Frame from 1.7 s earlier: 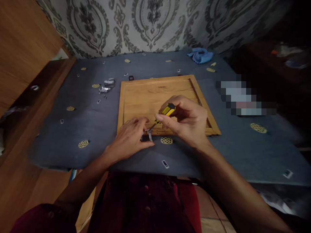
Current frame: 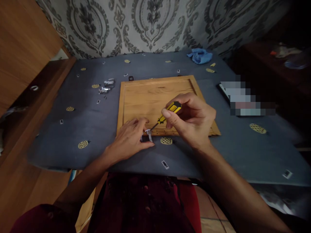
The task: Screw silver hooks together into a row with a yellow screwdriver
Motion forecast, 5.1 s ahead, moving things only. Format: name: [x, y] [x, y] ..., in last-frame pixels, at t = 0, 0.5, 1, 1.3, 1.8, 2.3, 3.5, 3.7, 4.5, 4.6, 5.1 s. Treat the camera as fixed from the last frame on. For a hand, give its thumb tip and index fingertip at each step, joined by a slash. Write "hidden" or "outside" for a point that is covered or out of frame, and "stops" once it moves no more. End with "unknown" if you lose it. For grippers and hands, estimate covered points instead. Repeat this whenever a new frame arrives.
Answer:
yellow and black screwdriver: [166, 115] [163, 116] [161, 118] [162, 118] [161, 117] [171, 114] [161, 118] [161, 118] [165, 117] [174, 113] [165, 115]
right hand: [157, 114]/[170, 111] [153, 118]/[166, 113] [153, 121]/[160, 114] [153, 121]/[166, 115] [158, 115]/[157, 108] [165, 111]/[179, 109] [154, 120]/[162, 117] [155, 119]/[164, 118] [161, 115]/[172, 116] [175, 106]/[178, 110] [158, 112]/[168, 114]

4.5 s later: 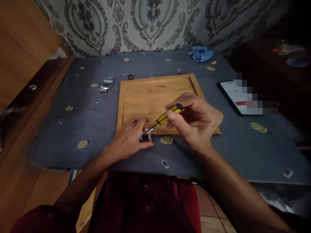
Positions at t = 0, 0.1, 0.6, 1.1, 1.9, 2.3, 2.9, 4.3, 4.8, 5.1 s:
yellow and black screwdriver: [166, 116] [174, 113] [166, 115] [162, 116] [175, 111] [167, 113] [169, 113] [172, 107] [167, 112] [167, 111]
left hand: [151, 142]/[149, 125] [151, 143]/[148, 125] [151, 142]/[149, 125] [151, 142]/[149, 126] [151, 143]/[148, 125] [150, 142]/[148, 125] [149, 142]/[148, 127] [154, 143]/[152, 126] [101, 97]/[106, 95] [98, 100]/[104, 93]
right hand: [161, 114]/[172, 115] [176, 105]/[179, 109] [159, 111]/[169, 113] [158, 116]/[162, 113] [176, 102]/[175, 107] [163, 110]/[168, 111] [164, 110]/[166, 112] [165, 108]/[166, 109] [165, 106]/[167, 107] [167, 103]/[169, 106]

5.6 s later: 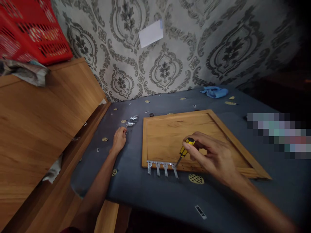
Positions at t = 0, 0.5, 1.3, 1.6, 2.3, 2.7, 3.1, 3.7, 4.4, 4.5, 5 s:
yellow and black screwdriver: [184, 150] [184, 150] [184, 152] [184, 152] [186, 152] [186, 152] [190, 149] [191, 147] stops
tiny metal screw: hidden hidden hidden hidden hidden [151, 141] [176, 163] [177, 166] [177, 166] [177, 166] hidden
right hand: [183, 143]/[187, 147] [182, 141]/[186, 146] [183, 143]/[187, 150] [181, 144]/[187, 149] [183, 143]/[189, 151] [184, 144]/[192, 153] [185, 146]/[191, 153] [187, 145]/[190, 151] stops

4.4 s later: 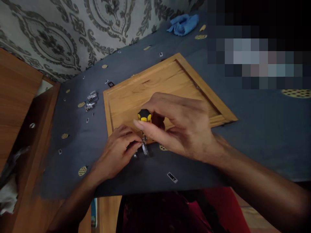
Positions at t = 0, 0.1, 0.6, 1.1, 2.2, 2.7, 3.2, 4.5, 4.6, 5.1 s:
yellow and black screwdriver: [144, 121] [144, 121] [144, 121] [144, 121] [143, 123] [141, 125] [144, 125] [143, 126] [142, 126] [139, 130]
left hand: [141, 139]/[142, 146] [141, 140]/[142, 146] [141, 137]/[142, 143] [143, 139]/[145, 143] [145, 148]/[139, 137] [148, 154]/[140, 136] [147, 153]/[140, 134] stops
right hand: [136, 120]/[141, 125] [135, 121]/[142, 127] [134, 124]/[141, 125] [135, 124]/[142, 126] [136, 124]/[145, 132] [131, 126]/[142, 129] [134, 120]/[141, 122] [132, 129]/[138, 130] [131, 129]/[137, 130] [127, 134]/[136, 133]

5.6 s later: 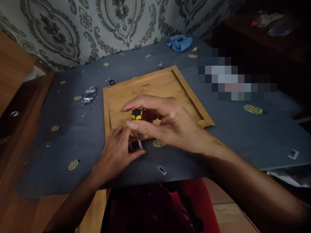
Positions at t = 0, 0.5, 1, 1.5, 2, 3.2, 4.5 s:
yellow and black screwdriver: [137, 119] [140, 118] [144, 119] [151, 113] [146, 116] [131, 123] [142, 117]
right hand: [125, 125]/[123, 117] [126, 130]/[140, 122] [131, 130]/[146, 121] [137, 122]/[150, 116] [133, 123]/[148, 119] [125, 129]/[130, 127] [129, 122]/[148, 116]

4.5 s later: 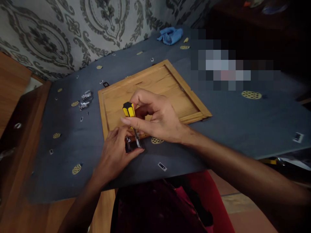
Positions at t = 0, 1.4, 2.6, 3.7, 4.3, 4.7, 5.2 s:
yellow and black screwdriver: [131, 116] [138, 111] [129, 123] [132, 118] [130, 122] [138, 112] [134, 117]
right hand: [117, 123]/[137, 116] [123, 115]/[145, 113] [124, 130]/[128, 127] [121, 124]/[139, 123] [125, 129]/[136, 130] [124, 118]/[147, 117] [122, 121]/[142, 123]

